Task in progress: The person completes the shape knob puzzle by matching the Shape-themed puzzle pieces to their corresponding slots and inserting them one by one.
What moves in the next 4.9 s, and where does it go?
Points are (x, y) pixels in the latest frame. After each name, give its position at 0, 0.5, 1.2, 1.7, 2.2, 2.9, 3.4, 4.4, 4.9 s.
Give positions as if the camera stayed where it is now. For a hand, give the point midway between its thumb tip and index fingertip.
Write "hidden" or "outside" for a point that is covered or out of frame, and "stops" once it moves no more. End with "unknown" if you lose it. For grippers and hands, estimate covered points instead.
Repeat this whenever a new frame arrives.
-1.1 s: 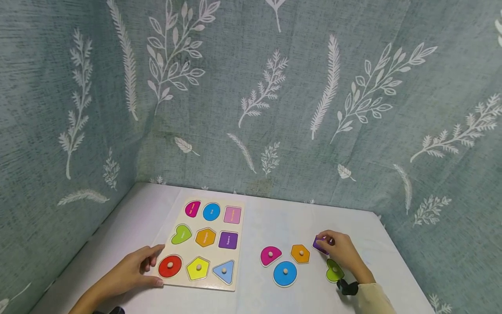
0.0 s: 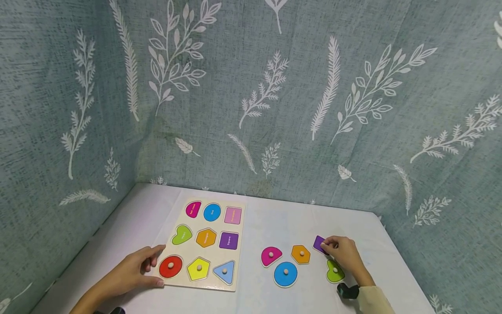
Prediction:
purple square puzzle piece: (323, 245) (322, 244) (312, 242) (303, 240) (295, 239) (280, 237) (270, 239) (253, 239) (244, 239)
right hand: (316, 245) (315, 243) (306, 241) (297, 239) (288, 238) (273, 237) (263, 239) (246, 239) (237, 240)

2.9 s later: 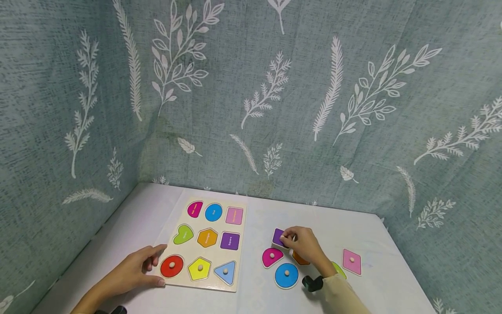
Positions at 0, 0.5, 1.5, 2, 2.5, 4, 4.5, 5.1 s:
purple square puzzle piece: (282, 238) (271, 239) (254, 239) (245, 239) (237, 240) (229, 241) stops
right hand: (275, 238) (264, 240) (248, 240) (238, 240) (231, 240) (226, 241) (252, 242) (284, 248)

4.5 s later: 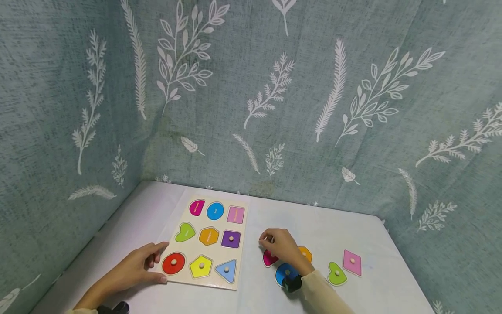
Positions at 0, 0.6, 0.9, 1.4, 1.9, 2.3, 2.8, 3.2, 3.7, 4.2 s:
orange hexagon puzzle piece: (304, 255) (304, 255) (303, 255) (303, 256) (302, 256) (298, 249) (288, 245) (281, 243) (272, 240) (263, 238)
right hand: (253, 241) (285, 247) (292, 251) (297, 254) (297, 254) (293, 248) (282, 244) (275, 241) (267, 238) (258, 237)

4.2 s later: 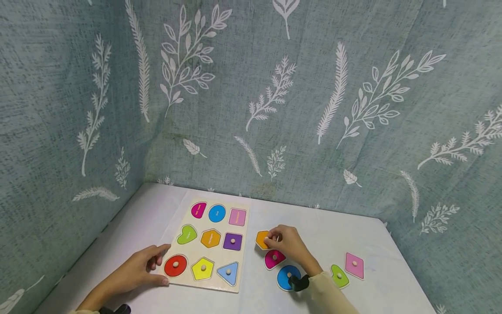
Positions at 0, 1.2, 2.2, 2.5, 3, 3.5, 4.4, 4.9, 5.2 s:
orange hexagon puzzle piece: (265, 240) (241, 240) (218, 237) (214, 237) (211, 238) stops
right hand: (259, 239) (236, 239) (213, 237) (209, 237) (207, 237) (205, 238) (220, 234) (252, 239) (265, 247)

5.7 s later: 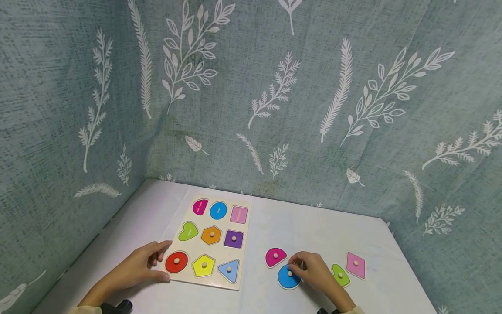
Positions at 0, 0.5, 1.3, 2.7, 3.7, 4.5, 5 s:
green heart puzzle piece: (340, 276) (340, 276) (338, 274) (339, 276) (321, 266) (305, 256) (294, 252)
right hand: (281, 264) (289, 271) (325, 278) (333, 274) (314, 264) (298, 254) (288, 250)

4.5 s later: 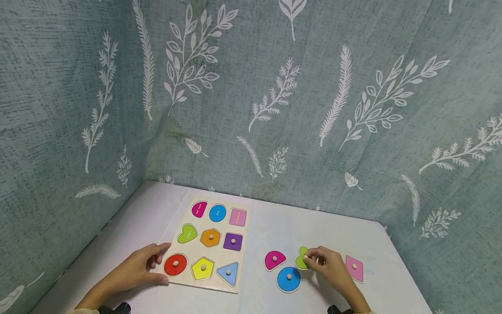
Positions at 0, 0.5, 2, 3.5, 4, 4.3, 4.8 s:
green heart puzzle piece: (305, 258) (294, 254) (249, 240) (196, 236) (187, 235) stops
right hand: (297, 257) (287, 252) (243, 240) (190, 236) (183, 234) stops

